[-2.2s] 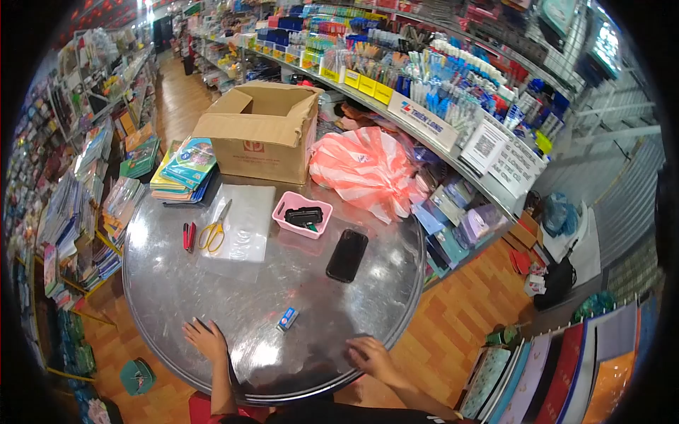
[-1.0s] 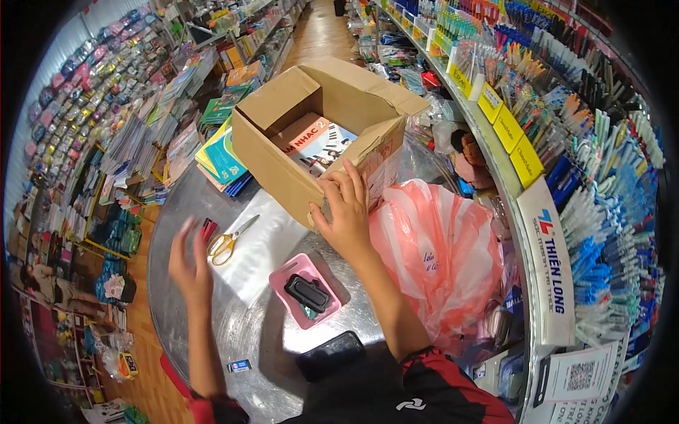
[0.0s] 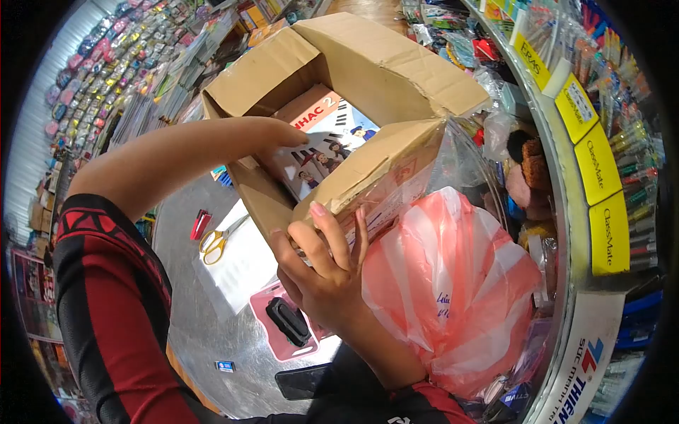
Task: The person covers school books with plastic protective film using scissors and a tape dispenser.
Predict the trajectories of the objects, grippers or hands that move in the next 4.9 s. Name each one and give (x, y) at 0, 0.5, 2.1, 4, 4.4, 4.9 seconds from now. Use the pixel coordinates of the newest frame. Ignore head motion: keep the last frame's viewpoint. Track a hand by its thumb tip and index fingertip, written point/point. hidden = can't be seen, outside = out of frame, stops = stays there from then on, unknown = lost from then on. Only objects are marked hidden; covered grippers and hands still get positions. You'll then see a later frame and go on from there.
open cardboard box: (334, 132) (323, 133) (281, 157) (268, 193) stops
stack of school books with Âm Nhạc 2 cover: (324, 141) (318, 139) (83, 376) (178, 227) stops
left hand: (300, 167)/(304, 156) (309, 116)/(302, 129) unknown
right hand: (288, 255)/(280, 243) (278, 258)/(274, 237) (263, 272)/(274, 227) unknown

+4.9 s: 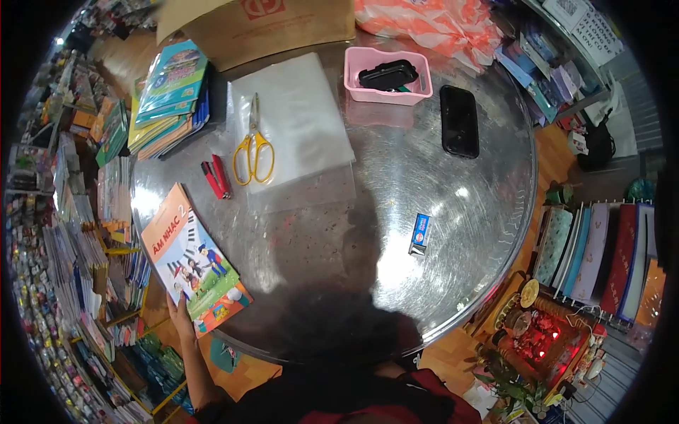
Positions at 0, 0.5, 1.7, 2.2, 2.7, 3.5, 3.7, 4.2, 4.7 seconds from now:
single clear plastic book cover: (294, 129) (294, 129) (294, 129) (293, 125) (300, 166) (332, 246) (330, 274) (327, 293) (320, 292)
left hand: (181, 295)/(173, 283) (183, 294)/(174, 282) (176, 279)/(155, 269) (180, 284)/(162, 276) (212, 253)/(194, 241) (278, 249)/(263, 226) (293, 308)/(280, 287) (294, 332)/(297, 315) (295, 329)/(292, 310)

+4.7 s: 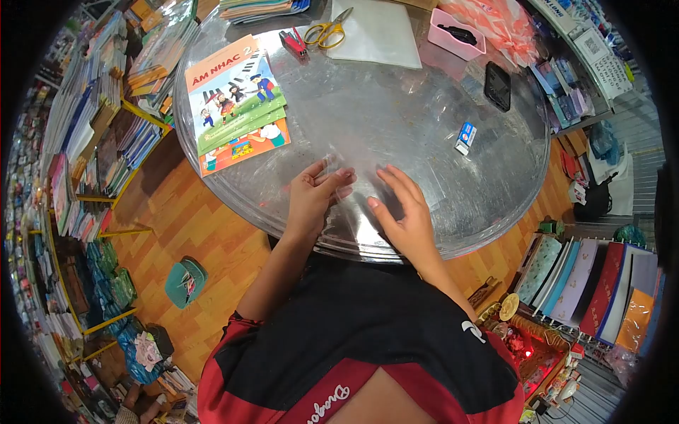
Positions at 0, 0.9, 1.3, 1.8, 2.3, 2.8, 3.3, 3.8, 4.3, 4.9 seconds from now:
single clear plastic book cover: (359, 170) (367, 153) (389, 133) (397, 146) (387, 141) (399, 131) (394, 138) (400, 162) (359, 142) (362, 142)
left hand: (340, 170)/(335, 160) (314, 142)/(324, 105) (406, 198)/(403, 153) (357, 100)/(362, 80) (367, 57)/(367, 45) (378, 76)/(391, 65) (377, 105)/(379, 82) (393, 135)/(387, 108) (259, 82)/(244, 79) (204, 123)/(194, 114)
right hand: (376, 201)/(383, 175) (417, 158)/(400, 144) (416, 143)/(414, 151) (450, 176)/(441, 186) (430, 227)/(432, 241) (428, 141)/(443, 124) (393, 201)/(413, 171) (378, 230)/(379, 205) (385, 146)/(391, 112) (373, 142)/(385, 110)

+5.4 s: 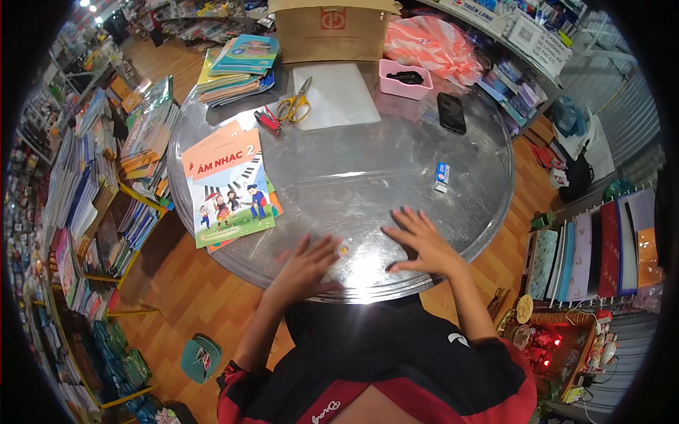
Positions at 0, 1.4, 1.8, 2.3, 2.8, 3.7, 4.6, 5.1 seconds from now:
single clear plastic book cover: (355, 207) (361, 205) (354, 204) (385, 168) (340, 105) (326, 108) stops
yellow-handled scissors: (296, 104) (296, 104) (296, 104) (301, 96) (279, 82) (348, 114) (350, 181) (360, 189)
small pink basket with black items: (405, 79) (405, 79) (405, 79) (405, 79) (405, 79) (399, 77) (341, 70) (341, 70)
left hand: (332, 278)/(334, 250) (347, 228)/(343, 224) (329, 198)/(328, 209) (313, 101)/(292, 89) (295, 86)/(276, 80) (365, 118)/(342, 111) (366, 180)/(343, 184) (470, 51)/(468, 42)
right hand: (393, 271)/(389, 227) (390, 189)/(400, 154) (409, 191)/(412, 171) (426, 134)/(417, 130) (368, 99)/(367, 96) (428, 94)/(424, 79) (448, 55)/(451, 44) (451, 11)/(448, 11)

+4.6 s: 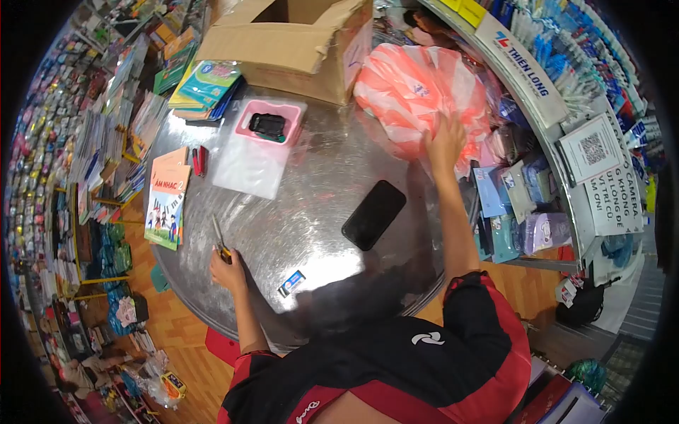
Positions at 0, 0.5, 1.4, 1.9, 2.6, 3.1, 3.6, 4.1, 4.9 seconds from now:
bundle of translucent plastic covers: hidden hidden hidden (421, 126) (421, 138) (435, 178) (366, 240) (309, 233) (368, 195)
black smartphone with cartoon case: (373, 215) (373, 215) (373, 215) (373, 215) (373, 215) (373, 215) (375, 215) (376, 214) (416, 209)
left hand: (233, 251)/(214, 248) (419, 157)/(423, 140) (392, 100)/(387, 81) (376, 101)/(363, 93) (378, 103)/(364, 91) (369, 114)/(334, 101) (285, 216)/(317, 210) (279, 241)/(277, 243) (338, 201)/(326, 198)
right hand: (430, 129)/(444, 113) (453, 60)/(453, 58) (423, 137)/(407, 130) (413, 125)/(412, 117) (415, 111)/(414, 106) (471, 151)/(464, 135) (394, 189)/(364, 188) (388, 225)/(360, 209) (422, 208)/(415, 207)

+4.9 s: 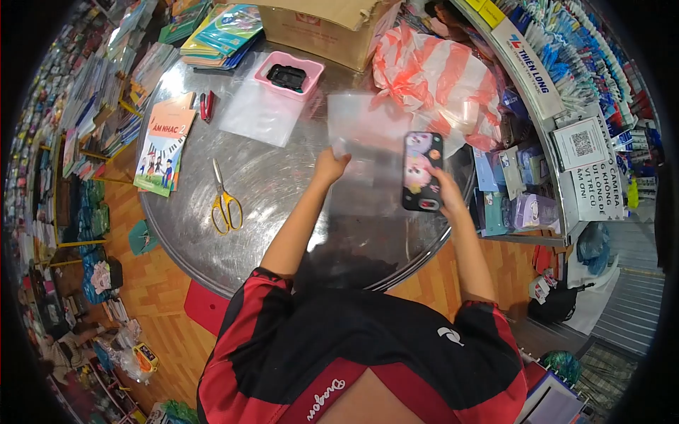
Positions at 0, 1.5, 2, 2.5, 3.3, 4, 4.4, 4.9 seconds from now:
single clear plastic book cover: (263, 109) (281, 165) (264, 199) (279, 212) (213, 197) (260, 252) (242, 233) (204, 209)
black smartphone with cartoon case: (422, 172) (386, 145) stops
left hand: (349, 155)/(336, 152) (214, 188)/(211, 167) (220, 223)/(214, 209) (239, 247)/(238, 228) (172, 190)/(175, 180) (231, 247)/(224, 237) (227, 220)/(233, 191) (198, 173)/(202, 172)
right hand: (431, 168)/(423, 168) (349, 171)/(370, 151) (267, 251)/(274, 228) (234, 243)/(244, 231) (210, 207)/(210, 207) (232, 267)/(238, 263) (203, 256)/(206, 260) (175, 242)/(180, 246)

